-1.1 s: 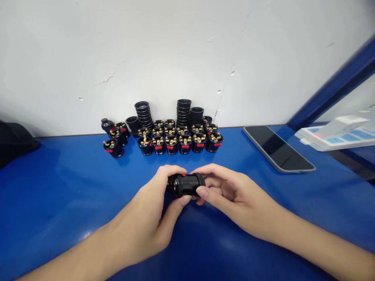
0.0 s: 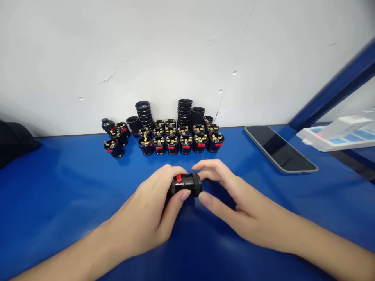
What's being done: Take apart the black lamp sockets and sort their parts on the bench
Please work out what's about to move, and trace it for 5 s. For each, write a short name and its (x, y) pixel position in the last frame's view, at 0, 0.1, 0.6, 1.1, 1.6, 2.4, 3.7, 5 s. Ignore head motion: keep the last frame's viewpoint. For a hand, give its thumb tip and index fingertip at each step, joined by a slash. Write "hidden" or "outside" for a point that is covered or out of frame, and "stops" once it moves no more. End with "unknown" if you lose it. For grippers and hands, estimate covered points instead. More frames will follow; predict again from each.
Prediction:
black domed socket cap: (172, 187) (173, 187) (171, 188) (172, 187) (173, 187) (169, 185) (161, 186) (165, 182)
left hand: (183, 191)/(193, 181) (184, 192)/(193, 182) (183, 192)/(191, 182) (183, 194)/(192, 182) (183, 194)/(191, 181) (183, 189)/(184, 175) (179, 170)/(179, 185) (180, 179)/(180, 174)
right hand: (198, 199)/(193, 172) (199, 199)/(195, 169) (199, 195)/(195, 173) (200, 193)/(195, 177) (201, 200)/(204, 172) (194, 202)/(191, 171) (206, 193)/(196, 199) (200, 193)/(193, 176)

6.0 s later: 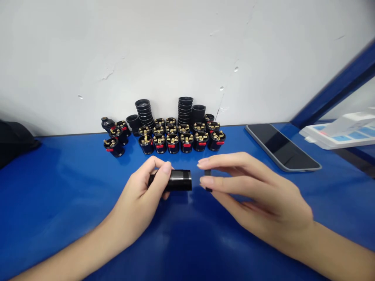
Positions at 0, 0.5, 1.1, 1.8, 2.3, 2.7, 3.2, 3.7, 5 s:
black socket body with red switch: (179, 180) (190, 196) (192, 196) (191, 196) (192, 197) (202, 189) (200, 203) (199, 205) (196, 194)
black threaded ring: (208, 179) (204, 180) (184, 171) (129, 115) (132, 115) stops
black domed socket cap: (154, 180) (190, 187) (193, 188) (193, 187) (193, 188) (184, 184) (175, 197) hidden hidden
left hand: (173, 163)/(171, 180) (197, 208)/(194, 174) (170, 177)/(184, 178) (132, 118)/(128, 116) (132, 118)/(131, 110) (182, 175)/(182, 184) (186, 185)/(171, 210) (181, 179)/(169, 212) (180, 171)/(164, 209)
right hand: (215, 185)/(201, 188) (208, 193)/(209, 151) (195, 204)/(193, 158) (196, 203)/(186, 178) (195, 206)/(187, 186) (195, 200)/(189, 189) (192, 215)/(188, 200) (195, 219)/(185, 195) (199, 205)/(194, 199)

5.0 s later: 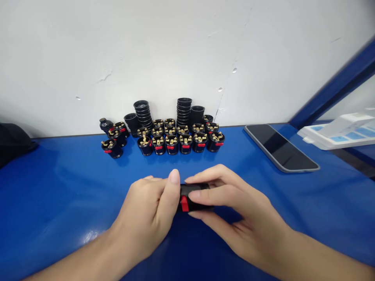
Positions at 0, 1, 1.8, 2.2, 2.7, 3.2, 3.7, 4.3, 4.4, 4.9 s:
black socket body with red switch: (195, 197) (200, 194) (197, 183) (197, 185) (196, 184) (193, 178) (146, 167) (130, 138) stops
black domed socket cap: hidden (178, 202) (165, 121) (182, 89) (188, 97) stops
left hand: (179, 174)/(163, 212) (183, 168)/(170, 220) (177, 130)/(170, 124) (191, 92)/(186, 99) (193, 100)/(190, 105) (213, 142)/(204, 141) (151, 179)/(154, 163) (133, 140)/(134, 131) (134, 137)/(134, 128) (106, 125)/(106, 121)
right hand: (198, 209)/(193, 203) (216, 194)/(219, 218) (200, 191)/(190, 174) (202, 194)/(190, 178) (202, 191)/(189, 173) (203, 185)/(200, 178) (201, 192)/(192, 178) (201, 191)/(192, 180) (201, 191)/(192, 180) (201, 192)/(192, 177)

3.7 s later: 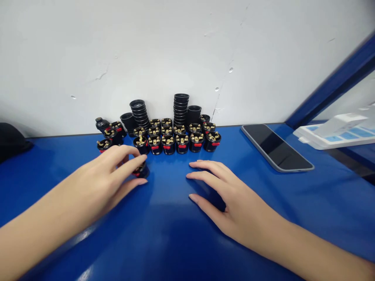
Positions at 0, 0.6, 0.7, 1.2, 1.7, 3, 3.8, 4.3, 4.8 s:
black socket body with red switch: (139, 168) (125, 139) stops
black socket body with red switch: (104, 130) (104, 130) (104, 130) (104, 130) (97, 135) (190, 187) (188, 189) (184, 185) (186, 186)
black domed socket cap: (101, 123) (101, 123) (101, 123) (101, 123) (90, 128) (174, 187) (172, 188) stops
left hand: (144, 180)/(149, 163) (128, 140)/(129, 131) (129, 138)/(130, 128) (101, 124)/(102, 120) (95, 131)/(93, 129) (181, 196)/(188, 182) (180, 195)/(184, 192) (178, 192)/(184, 185) (178, 193)/(185, 185)
right hand: (196, 192)/(187, 179) (196, 191)/(187, 181) (196, 191)/(187, 180) (196, 192)/(187, 177) (196, 192)/(188, 177) (191, 200)/(193, 180) (193, 202)/(189, 181) (195, 191)/(193, 168) (193, 199)/(193, 164)

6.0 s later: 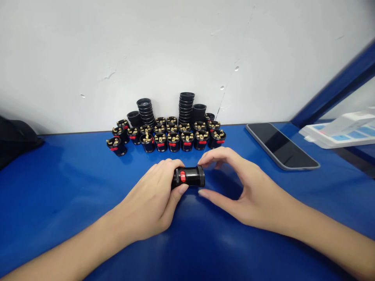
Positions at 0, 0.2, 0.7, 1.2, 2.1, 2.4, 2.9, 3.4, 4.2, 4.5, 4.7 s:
black socket body with red switch: (189, 176) (191, 177) (191, 176) (191, 176) (189, 174) (193, 174) (193, 174) (189, 168) (199, 183) (197, 187) (199, 182)
black threaded ring: (201, 176) (202, 176) (202, 173) (204, 174) (203, 176) (206, 172) (206, 172) (209, 168) hidden hidden hidden
black domed socket cap: (176, 176) (178, 177) (177, 176) (177, 176) (173, 172) (176, 174) (175, 173) (170, 169) (176, 181) (173, 183) (172, 181)
left hand: (182, 183)/(189, 174) (184, 184)/(190, 174) (183, 184)/(190, 172) (184, 184)/(189, 174) (182, 179)/(185, 174) (182, 183)/(188, 170) (182, 183)/(187, 169) (179, 176)/(181, 165) (186, 189)/(188, 180) (185, 178)/(182, 188) (185, 178)/(183, 182)
right hand: (202, 188)/(201, 165) (204, 180)/(197, 165) (200, 183)/(195, 165) (201, 177)/(195, 171) (203, 185)/(195, 170) (200, 185)/(195, 160) (200, 185)/(194, 161) (205, 181)/(206, 167) (199, 192)/(191, 177) (202, 194)/(189, 177) (201, 192)/(191, 168)

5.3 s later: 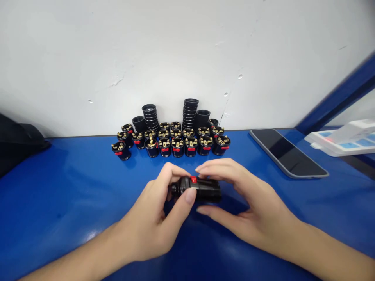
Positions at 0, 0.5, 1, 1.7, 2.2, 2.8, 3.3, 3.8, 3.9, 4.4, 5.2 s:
black socket body with red switch: (205, 190) (207, 191) (205, 185) (204, 196) (199, 199) (197, 193) (194, 187) (165, 174) (163, 176) (144, 196) (139, 147)
black domed socket cap: (180, 188) (185, 195) (182, 186) (151, 122) (148, 103) (149, 104) (152, 121) (152, 121) (152, 121) (152, 121) (153, 166)
stack of black socket caps: (151, 118) (151, 118) (151, 118) (151, 118) (151, 118) (152, 120) (158, 130) stops
left hand: (195, 191)/(193, 186) (194, 175)/(191, 197) (195, 194)/(193, 179) (156, 129)/(149, 130) (154, 106)/(151, 109) (155, 107)/(153, 110) (204, 196)/(199, 178) (160, 177)/(172, 165) (158, 182)/(172, 169) (138, 205)/(154, 196) (150, 173)/(154, 167)
right hand: (205, 204)/(202, 177) (219, 194)/(202, 205) (207, 194)/(199, 176) (209, 203)/(201, 185) (203, 211)/(193, 183) (210, 201)/(195, 177) (207, 196)/(204, 192) (207, 196)/(200, 187) stops

